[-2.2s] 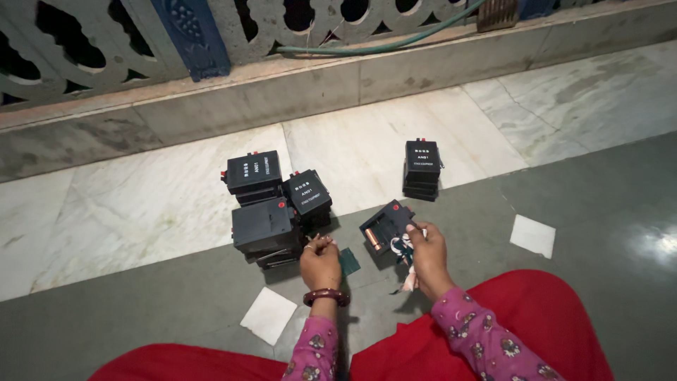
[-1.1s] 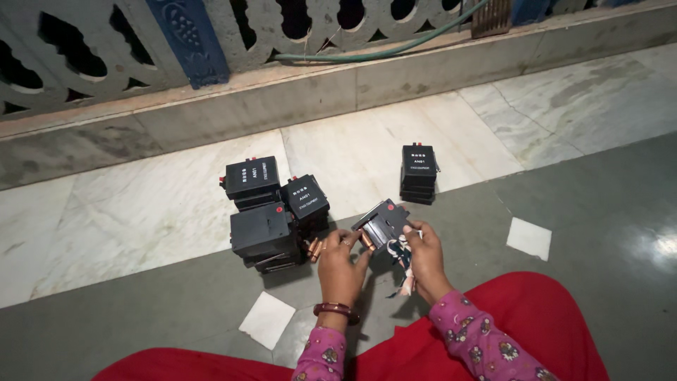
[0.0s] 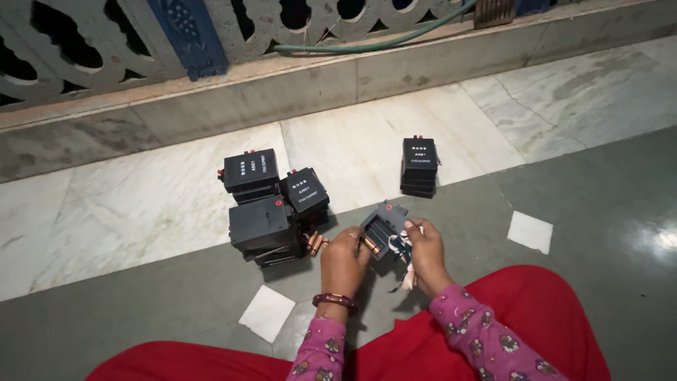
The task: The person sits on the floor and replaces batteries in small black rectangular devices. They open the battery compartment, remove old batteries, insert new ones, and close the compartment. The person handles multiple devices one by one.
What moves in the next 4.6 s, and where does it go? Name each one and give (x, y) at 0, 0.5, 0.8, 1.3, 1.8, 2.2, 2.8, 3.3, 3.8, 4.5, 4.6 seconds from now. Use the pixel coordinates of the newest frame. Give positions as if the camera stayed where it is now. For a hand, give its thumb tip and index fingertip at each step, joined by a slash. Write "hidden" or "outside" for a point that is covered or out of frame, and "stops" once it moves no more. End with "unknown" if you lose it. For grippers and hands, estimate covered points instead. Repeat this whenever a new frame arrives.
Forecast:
black battery-powered device: (384, 228) (383, 224) (385, 226) (385, 227) (383, 227) (372, 230) (368, 234) (367, 233) (365, 234) (360, 231) (357, 233)
floral cloth rag: (403, 255) (400, 256) (402, 255) (404, 253) (404, 251) (401, 251) (382, 242) (376, 243) (369, 252) (372, 250) (384, 234)
copper AA battery: (370, 244) (369, 245) (366, 243) (374, 239) (326, 247) (327, 250) (327, 255) stops
left hand: (365, 244)/(362, 228) (373, 249)/(360, 228) (372, 243)/(365, 232) (374, 241)/(373, 234) (333, 253)/(326, 254) (337, 227)/(341, 227) (352, 231)/(369, 225) (353, 230)/(368, 216) (347, 230)/(362, 217) (342, 229)/(355, 215) (338, 228)/(352, 214)
right hand: (409, 223)/(403, 226) (404, 224)/(401, 222) (408, 222)/(403, 225) (409, 223)/(405, 230) (411, 222)/(407, 225) (401, 222)/(398, 224) (385, 241)/(387, 230) (372, 246)/(372, 235) (370, 249)/(369, 241) (374, 243)/(374, 232) (391, 225)/(393, 214)

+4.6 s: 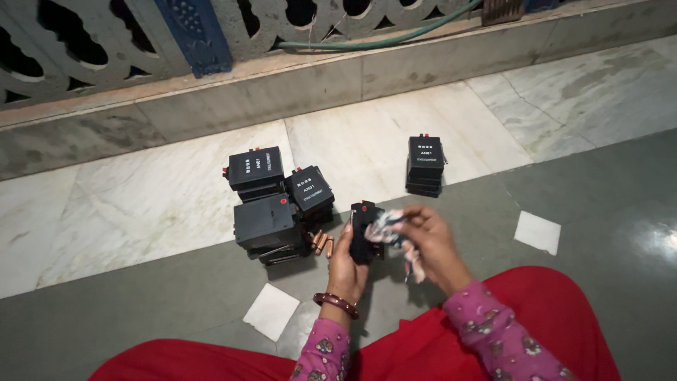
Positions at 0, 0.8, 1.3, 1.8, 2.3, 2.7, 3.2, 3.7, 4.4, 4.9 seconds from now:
black battery-powered device: (365, 232) (379, 237) (382, 239) (353, 228) (371, 231) (354, 224) (361, 215) (365, 211) (352, 204) (337, 208)
floral cloth rag: (392, 234) (411, 225) (416, 222) (392, 258) (403, 240) (398, 257) (390, 273) (399, 249) (455, 257) (407, 259)
left hand: (346, 227)/(360, 212) (359, 231)/(375, 224) (359, 231)/(378, 227) (350, 234)/(351, 226) (348, 230)/(363, 224) (337, 232)/(344, 221) (357, 231)/(350, 216) (361, 227)/(358, 230) (347, 221)/(355, 225) (323, 217)/(332, 217)
right hand: (400, 225)/(402, 213) (408, 224)/(407, 209) (412, 221)/(410, 212) (393, 254)/(384, 242) (401, 232)/(401, 220) (396, 243)/(394, 231) (382, 257)/(381, 245) (402, 234)/(404, 222) (414, 244)/(404, 233) (352, 274)/(338, 267)

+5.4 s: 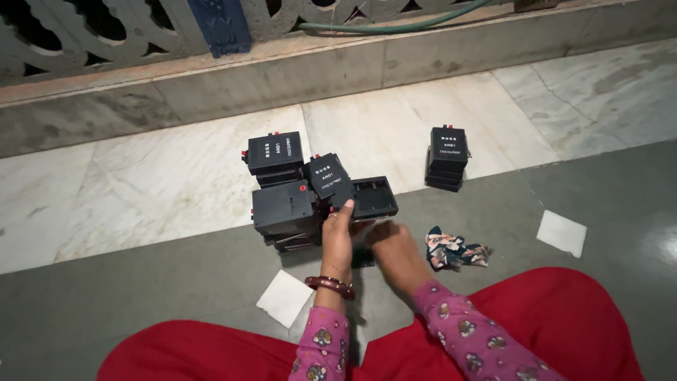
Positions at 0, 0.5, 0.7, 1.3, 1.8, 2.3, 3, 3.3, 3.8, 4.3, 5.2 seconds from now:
black battery-powered device: (366, 199) (378, 201) (384, 205) (388, 206) (390, 205) (390, 205) (398, 205) (395, 205) (402, 211) (405, 224) (399, 231)
copper AA battery: hidden (435, 203) (429, 205) (432, 198) (416, 202) (418, 202) (405, 204) (398, 207) (402, 211) (405, 221) (396, 228)
left hand: (348, 202)/(364, 206) (361, 206)/(374, 212) (365, 209)/(378, 216) (370, 209)/(384, 216) (376, 210)/(374, 226) (376, 211)/(384, 215) (387, 215)/(396, 220) (379, 216)/(391, 216) (378, 217)/(391, 218) (381, 221)/(390, 227) (377, 216)/(385, 210)
right hand: (376, 249)/(372, 246) (447, 198)/(437, 195) (444, 198)/(436, 199) (445, 195)/(434, 199) (423, 205)/(433, 187) (416, 207)/(431, 199) (404, 216)/(412, 211) (399, 221)/(406, 210) (397, 227)/(422, 178) (399, 236)/(416, 205) (403, 230)/(411, 212)

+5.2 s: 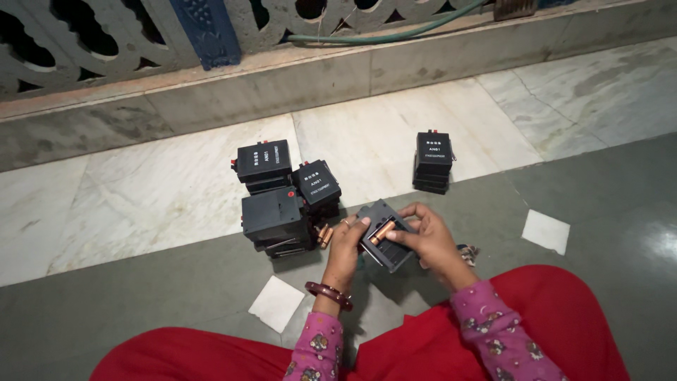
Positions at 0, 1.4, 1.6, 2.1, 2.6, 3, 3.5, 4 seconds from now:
black battery-powered device: (386, 235) (330, 208) (332, 209) (344, 215) (352, 227) (355, 225) (379, 210) (373, 201)
copper AA battery: (383, 232) (329, 205) (331, 206) (343, 212) (351, 224) (354, 223) (379, 205) (373, 199)
copper AA battery: hidden hidden hidden hidden (382, 221) (406, 202) (430, 188) (411, 187)
copper AA battery: (327, 236) hidden hidden hidden (387, 227) (389, 219) hidden hidden
copper AA battery: (323, 232) hidden hidden hidden (390, 233) (389, 227) hidden hidden
left hand: (364, 221)/(373, 215) (318, 209)/(305, 184) (321, 209)/(306, 185) (332, 216)/(320, 191) (343, 228)/(327, 207) (345, 224)/(329, 203) (370, 214)/(349, 188) (363, 209)/(341, 186)
right hand: (390, 234)/(397, 216) (329, 244)/(318, 226) (326, 244)/(320, 228) (356, 236)/(354, 231) (401, 233)/(387, 206) (406, 209)/(406, 190) (443, 191)/(428, 175) (416, 203)/(409, 171)

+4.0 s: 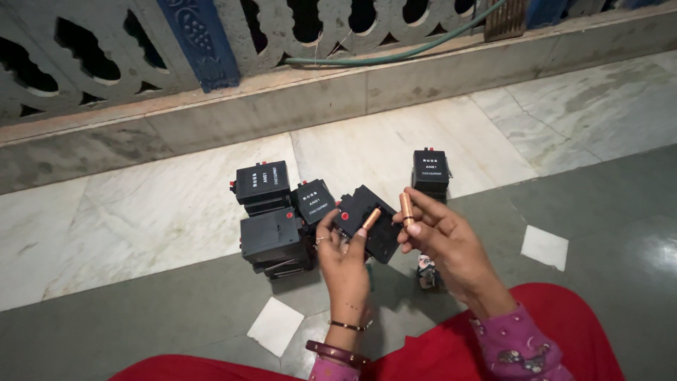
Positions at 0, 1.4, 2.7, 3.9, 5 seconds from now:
black battery-powered device: (370, 222) (383, 226) (352, 227) (351, 227) (347, 224)
copper AA battery: (370, 220) (386, 226) (352, 226) (351, 226) (347, 223)
copper AA battery: (407, 210) (392, 233) (357, 232) (356, 233) (353, 228)
copper AA battery: hidden hidden (386, 238) (394, 224) (361, 231)
left hand: (361, 230)/(339, 208) (373, 235)/(368, 217) (339, 236)/(333, 223) (337, 236)/(333, 223) (340, 234)/(327, 221)
right hand: (413, 224)/(405, 193) (403, 222)/(405, 219) (391, 260)/(381, 250) (407, 220)/(398, 213) (363, 248)/(369, 236)

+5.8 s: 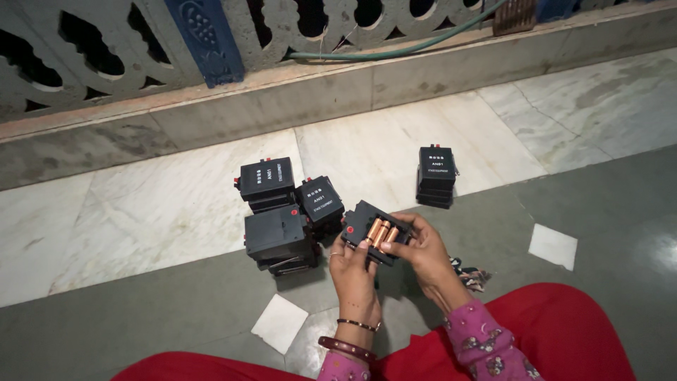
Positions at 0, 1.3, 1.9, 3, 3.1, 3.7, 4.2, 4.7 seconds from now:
black battery-powered device: (376, 232) (359, 230) (358, 229) (369, 223) (369, 221) (377, 222) (366, 228) (359, 219)
copper AA battery: (373, 230) (359, 229) (358, 229) (368, 221) (369, 220) (377, 220) (365, 226) (356, 218)
copper AA battery: (381, 235) (364, 235) (364, 234) (375, 226) (376, 226) (383, 226) (371, 232) (364, 223)
copper AA battery: (389, 238) (370, 239) (369, 238) (382, 230) (382, 230) (390, 230) (377, 236) (372, 227)
copper AA battery: hidden hidden (383, 274) (411, 223) (403, 226) (396, 235) (384, 242) (378, 232)
left hand: (363, 241)/(355, 226) (350, 239)/(338, 223) (348, 240)/(336, 224) (356, 235)/(344, 217) (359, 235)/(346, 217) (367, 235)/(350, 214) (353, 240)/(340, 220) (345, 235)/(331, 217)
right hand: (382, 247)/(389, 217) (399, 255)/(390, 241) (397, 254)/(389, 243) (417, 223)/(421, 213) (408, 225)/(415, 214) (399, 230)/(404, 219) (397, 247)/(395, 229) (403, 245)/(404, 231)

